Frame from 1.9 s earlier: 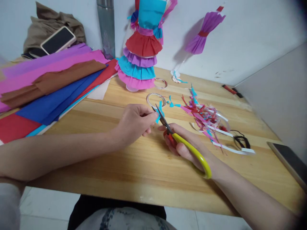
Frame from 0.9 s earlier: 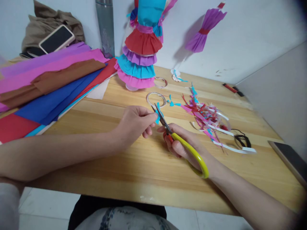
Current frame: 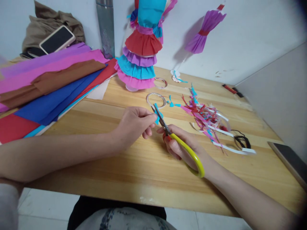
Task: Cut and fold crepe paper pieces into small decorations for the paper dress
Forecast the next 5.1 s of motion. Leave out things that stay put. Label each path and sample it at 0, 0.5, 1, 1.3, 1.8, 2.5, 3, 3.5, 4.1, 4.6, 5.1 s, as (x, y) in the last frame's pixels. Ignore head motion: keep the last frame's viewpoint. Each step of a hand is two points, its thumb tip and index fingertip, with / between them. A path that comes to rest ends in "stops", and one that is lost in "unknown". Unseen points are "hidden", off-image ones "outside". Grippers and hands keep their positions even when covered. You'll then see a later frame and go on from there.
scissors with yellow and red handles: (170, 135) (170, 134) (170, 134) (170, 135) (169, 135) (170, 135) (172, 135) (177, 129) (179, 135) (174, 124) (173, 128)
small turquoise crepe paper piece: (158, 117) (158, 116) (157, 117) (157, 118) (158, 117) (158, 117) (156, 114) (155, 116) (154, 112) (155, 113) (160, 123)
left hand: (154, 116)/(155, 127) (154, 117)/(155, 126) (155, 117)/(155, 127) (155, 119)/(155, 127) (155, 120)/(155, 129) (155, 120)/(154, 129) (156, 118)/(154, 126) (155, 117)/(152, 124) (154, 115)/(152, 123) (153, 117)/(151, 126) (157, 127)/(151, 133)
right hand: (166, 139)/(159, 137) (165, 138)/(159, 136) (164, 139)/(158, 136) (165, 139)/(158, 137) (164, 139)/(157, 137) (167, 140)/(158, 137) (174, 142)/(161, 137) (179, 134)/(165, 132) (176, 146)/(168, 137) (168, 130)/(169, 118) (175, 132)/(171, 121)

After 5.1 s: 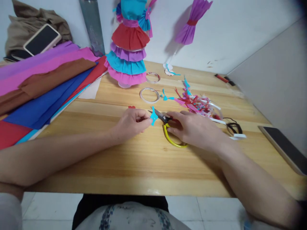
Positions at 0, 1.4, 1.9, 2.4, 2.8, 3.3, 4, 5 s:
scissors with yellow and red handles: (168, 121) (166, 114) stops
small turquoise crepe paper piece: (153, 117) (158, 132) (159, 125) (158, 121) (159, 121) (158, 120) (157, 119) (155, 120)
left hand: (151, 122)/(145, 128) (160, 116)/(156, 135) (158, 125)/(152, 130) (159, 123)/(152, 130) (160, 119)/(152, 127) (157, 121)/(153, 125) (159, 119)/(152, 126) (155, 121)/(150, 126)
right hand: (170, 126)/(166, 115) (159, 133)/(156, 138) (165, 125)/(161, 123) (155, 126)/(160, 129) (156, 127)/(161, 128) (156, 124)/(160, 126) (157, 124)/(161, 126) (153, 128)/(156, 124)

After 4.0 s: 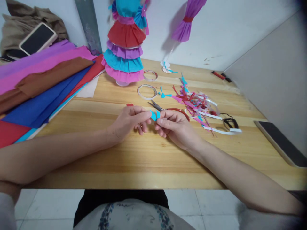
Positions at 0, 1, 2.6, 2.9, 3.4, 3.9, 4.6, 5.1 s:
scissors with yellow and red handles: (163, 110) (163, 110) hidden (164, 115) (165, 119) stops
small turquoise crepe paper piece: (155, 116) (153, 116) (151, 115) (151, 113) (149, 111) (149, 111) stops
left hand: (156, 115)/(150, 122) (153, 118)/(148, 122) (152, 113)/(147, 117) (152, 111)/(147, 116) (150, 111)/(148, 114) stops

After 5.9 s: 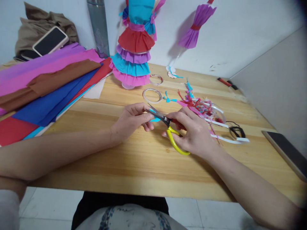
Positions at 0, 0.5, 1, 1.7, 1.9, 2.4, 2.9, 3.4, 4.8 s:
scissors with yellow and red handles: (170, 125) (170, 124) (167, 120) stops
small turquoise crepe paper piece: (155, 118) (155, 118) (157, 118) (159, 126) (160, 127) (161, 127) (160, 127) stops
left hand: (158, 116)/(154, 117) (158, 116)/(155, 118) (157, 117)/(152, 122) (162, 127)/(155, 130) (163, 126)/(154, 131) (166, 123)/(157, 128) (161, 125)/(156, 130) stops
right hand: (160, 131)/(163, 120) (161, 130)/(162, 121) (168, 123)/(166, 116) (156, 130)/(161, 131) (158, 127)/(164, 131) (159, 127)/(164, 130) (158, 129)/(162, 131) (161, 128)/(164, 129) (156, 132)/(161, 133)

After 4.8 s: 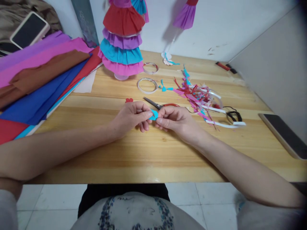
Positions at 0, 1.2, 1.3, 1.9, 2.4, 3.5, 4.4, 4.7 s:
left hand: (155, 114)/(150, 119) (157, 115)/(151, 120) (155, 114)/(150, 121) (156, 112)/(151, 122) (160, 110)/(152, 118) (151, 111)/(153, 108) (156, 117)/(155, 117) (158, 118)/(156, 118)
right hand: (151, 123)/(157, 123) (152, 118)/(160, 122) (152, 118)/(159, 122) (152, 121)/(158, 121) (152, 120)/(159, 122) (158, 118)/(161, 124) (154, 122)/(159, 122) (153, 121)/(159, 122)

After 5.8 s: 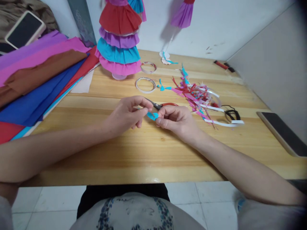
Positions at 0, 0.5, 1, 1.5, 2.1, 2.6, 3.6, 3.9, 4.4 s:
scissors with yellow and red handles: (160, 107) (160, 107) (161, 109) (164, 106) (178, 101) (177, 113) (176, 116) stops
small turquoise crepe paper piece: (153, 116) (145, 118) (151, 119) (151, 114) (147, 105) stops
left hand: (153, 110)/(152, 111) (152, 122)/(151, 125) (152, 117)/(149, 121) (153, 111)/(147, 116) (150, 103)/(144, 108) stops
right hand: (151, 121)/(159, 123) (155, 124)/(158, 129) (165, 108)/(165, 108) (168, 111)/(162, 102) (174, 116)/(173, 102) (177, 121)/(178, 121) (177, 127)/(177, 126) (172, 126)/(176, 127) (169, 125)/(176, 127)

